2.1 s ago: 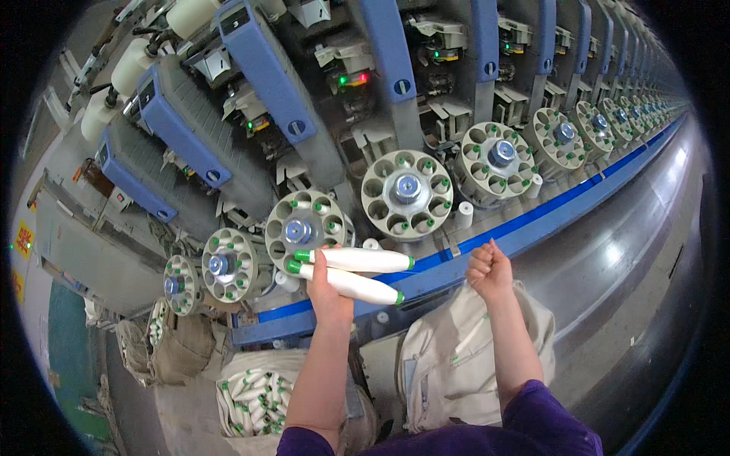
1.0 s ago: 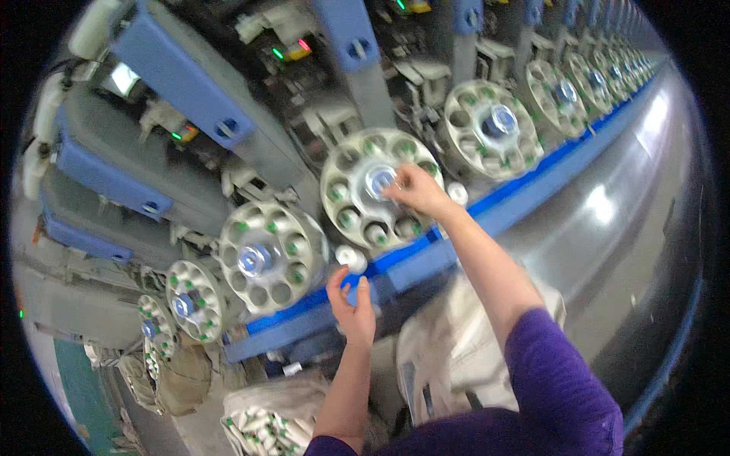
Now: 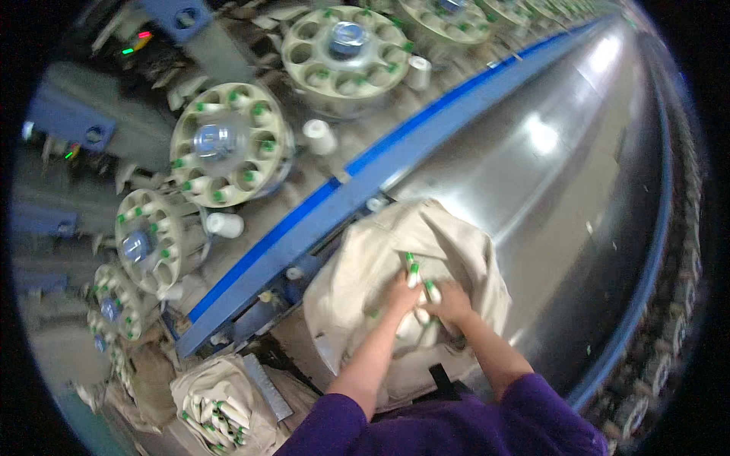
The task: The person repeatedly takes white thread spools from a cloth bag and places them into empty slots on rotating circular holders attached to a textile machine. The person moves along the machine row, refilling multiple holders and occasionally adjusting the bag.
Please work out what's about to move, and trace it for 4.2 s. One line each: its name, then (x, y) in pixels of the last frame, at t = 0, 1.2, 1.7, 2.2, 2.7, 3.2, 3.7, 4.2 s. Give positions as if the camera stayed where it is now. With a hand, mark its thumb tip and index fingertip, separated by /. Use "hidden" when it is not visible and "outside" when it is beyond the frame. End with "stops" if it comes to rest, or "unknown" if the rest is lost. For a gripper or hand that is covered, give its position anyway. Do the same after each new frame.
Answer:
bunch of white thread spools with green tips: (417, 296) (314, 239) (295, 148) (291, 109) (353, 386) (348, 407) (273, 412) (162, 368)
left hand: (421, 285)/(411, 275) (258, 218)/(262, 188) (279, 112)/(266, 103) (292, 69)/(275, 56) (318, 352)/(330, 354) (306, 385)/(324, 385) (249, 417)/(246, 401) (123, 385)/(119, 361)
right hand: (422, 305)/(439, 280) (380, 199)/(386, 225) (379, 89)/(375, 116) (398, 23)/(393, 30) (406, 135)/(402, 130) (391, 322)/(385, 314) (212, 402)/(215, 388) (194, 336)/(209, 356)

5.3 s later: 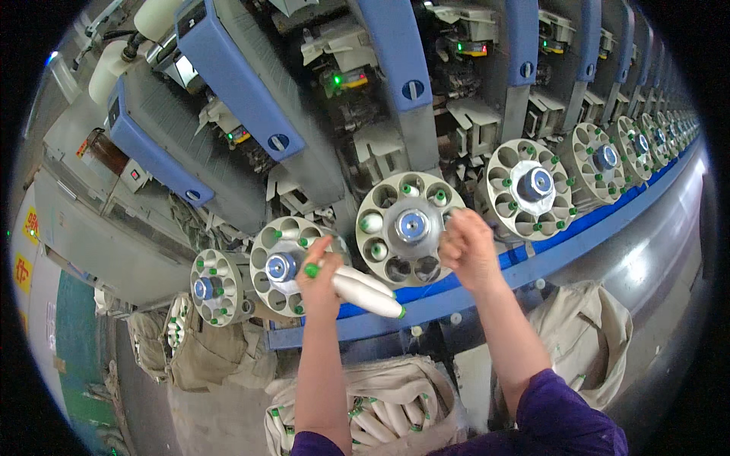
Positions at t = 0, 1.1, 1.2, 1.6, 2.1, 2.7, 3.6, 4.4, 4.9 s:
bunch of white thread spools with green tips: (358, 290) (348, 317) (352, 309) (408, 267) (412, 272) (412, 272) hidden hidden hidden
cream cloth bag: (570, 348) (570, 348) (570, 348) (570, 348) (570, 348) (564, 369) (584, 349) outside (359, 443)
left hand: (338, 257)/(332, 242) (299, 316)/(285, 296) (304, 306)/(291, 288) (421, 248)/(423, 238) (325, 261)/(314, 244) (523, 390)/(490, 363) unknown
right hand: (456, 212)/(455, 231) (456, 246)/(452, 257) (494, 220)/(485, 232) (386, 245)/(399, 253) (417, 233)/(417, 222) (524, 433)/(533, 432) (584, 374)/(603, 349) outside (404, 455)/(418, 440)

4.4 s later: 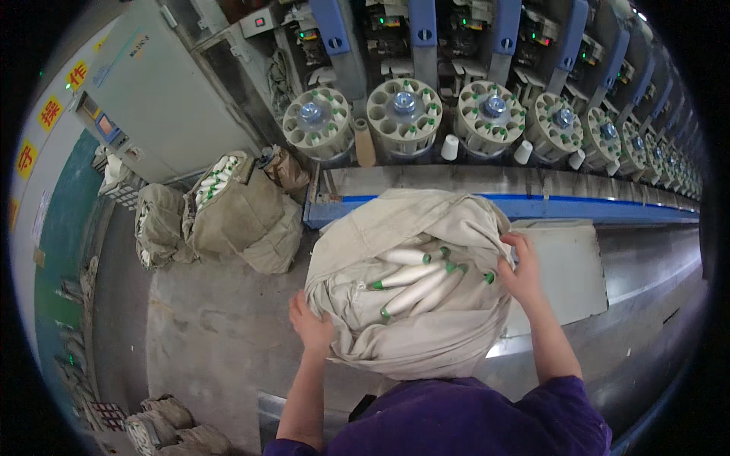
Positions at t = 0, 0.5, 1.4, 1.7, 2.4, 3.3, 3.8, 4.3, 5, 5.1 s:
cream cloth bag: (408, 285) (419, 261) stops
bunch of three white thread spools: (416, 279) (419, 272) (390, 277) (370, 254) (212, 146) (260, 105) (248, 108) (253, 108) (261, 117) (261, 118)
left hand: (322, 309)/(306, 294) (417, 285)/(416, 269) (372, 300)/(374, 297) (379, 259)/(385, 262) (216, 151)/(227, 141) (270, 120)/(269, 109) (253, 107)/(249, 100) (248, 110)/(257, 106) (244, 119)/(254, 117) (244, 119)/(254, 118)
right hand: (505, 257)/(506, 238) (458, 282)/(468, 270) (434, 295)/(447, 275) (398, 302)/(433, 280) (357, 175)/(350, 184) (335, 140)/(342, 145) (279, 145)/(280, 159) (300, 132)/(307, 138) (337, 131)/(329, 138) (350, 125)/(342, 132)

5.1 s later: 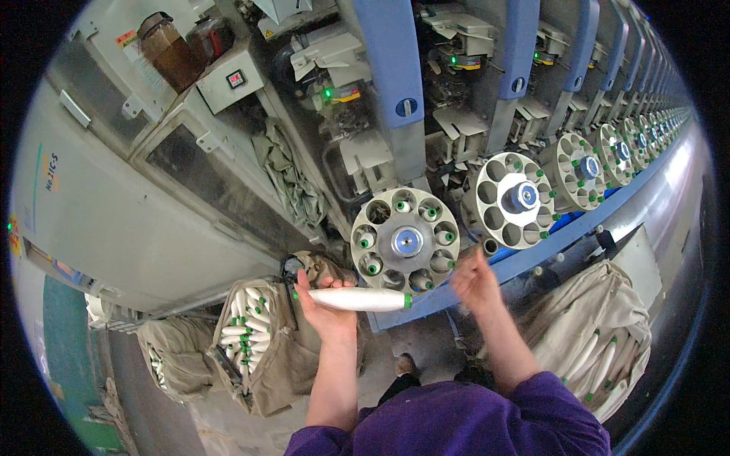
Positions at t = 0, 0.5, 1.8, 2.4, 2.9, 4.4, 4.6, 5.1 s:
bunch of three white thread spools: (356, 299) (397, 283) hidden hidden hidden hidden hidden hidden
bunch of three white thread spools: (593, 363) (593, 363) (591, 351) (594, 348) (629, 323) (530, 244) (508, 240) (478, 206)
left hand: (295, 285)/(301, 268) (423, 286)/(421, 282) (568, 330)/(577, 325) (586, 369)/(599, 369) (638, 313)/(636, 304) (505, 227)/(512, 219) (474, 221)/(483, 213) (474, 201)/(470, 179)
right hand: (477, 252)/(473, 267) (474, 276)/(466, 288) (600, 370)/(610, 371) (608, 366)/(619, 362) (654, 313)/(653, 307) (625, 241)/(613, 247) (549, 264)/(540, 272) (545, 187)/(545, 206)

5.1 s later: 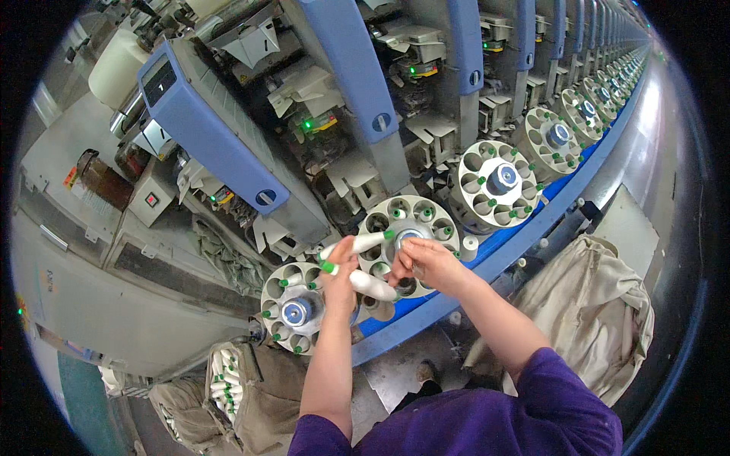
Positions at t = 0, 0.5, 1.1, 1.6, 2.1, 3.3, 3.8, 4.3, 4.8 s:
bunch of three white thread spools: (360, 268) (369, 287) (388, 286) (395, 314) (408, 303) (371, 254) stops
white thread spool with green tip: hidden hidden (432, 279) (432, 279) (432, 279) (432, 279) (405, 288) (355, 278) (386, 284)
left hand: (354, 264)/(348, 242) (358, 262)/(359, 253) (402, 269)/(397, 261) (405, 322)/(393, 312) (412, 305)/(408, 302) (365, 263)/(359, 257) (408, 306)/(406, 290) (299, 252)/(313, 255) (329, 254)/(343, 254)
right hand: (408, 242)/(412, 262) (431, 236)/(442, 249) (423, 258)/(417, 243) (554, 289)/(558, 280) (552, 288)/(554, 288) (428, 285)/(429, 276) (409, 239)/(416, 234) (399, 305)/(404, 312) (477, 281)/(477, 268)

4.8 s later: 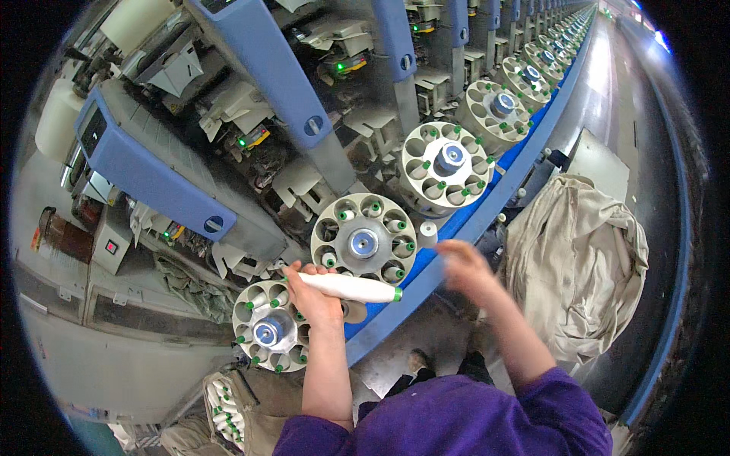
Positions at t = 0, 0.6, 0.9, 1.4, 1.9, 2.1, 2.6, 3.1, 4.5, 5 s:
cream cloth bag: (574, 268) (574, 268) (574, 268) (574, 268) (570, 267) (580, 257) (580, 257) (580, 257) (607, 228) (580, 270)
white thread spool with green tip: (346, 287) (362, 281) hidden hidden hidden hidden hidden hidden hidden hidden
white thread spool with green tip: hidden hidden hidden (619, 255) (607, 255) (592, 245) (519, 164) (475, 101) hidden hidden
pair of white thread spools with green tips: hidden hidden hidden hidden (549, 253) (549, 253) (549, 253) (549, 253) (632, 290) (556, 287)
left hand: (284, 268)/(298, 265) (372, 275)/(368, 274) (353, 240)/(347, 230) (547, 304)/(558, 291) (526, 223)/(525, 219) (556, 244)/(551, 236) (481, 136)/(492, 142) (481, 101)/(476, 100) (568, 189)/(563, 180) (528, 253)/(522, 247)
right hand: (440, 265)/(438, 251) (407, 291)/(407, 295) (474, 280)/(473, 273) (603, 274)/(608, 267) (607, 275)/(609, 263) (587, 265)/(583, 252) (581, 201)/(576, 214) (560, 143)/(553, 153) (628, 303)/(619, 283) (539, 265)/(545, 247)

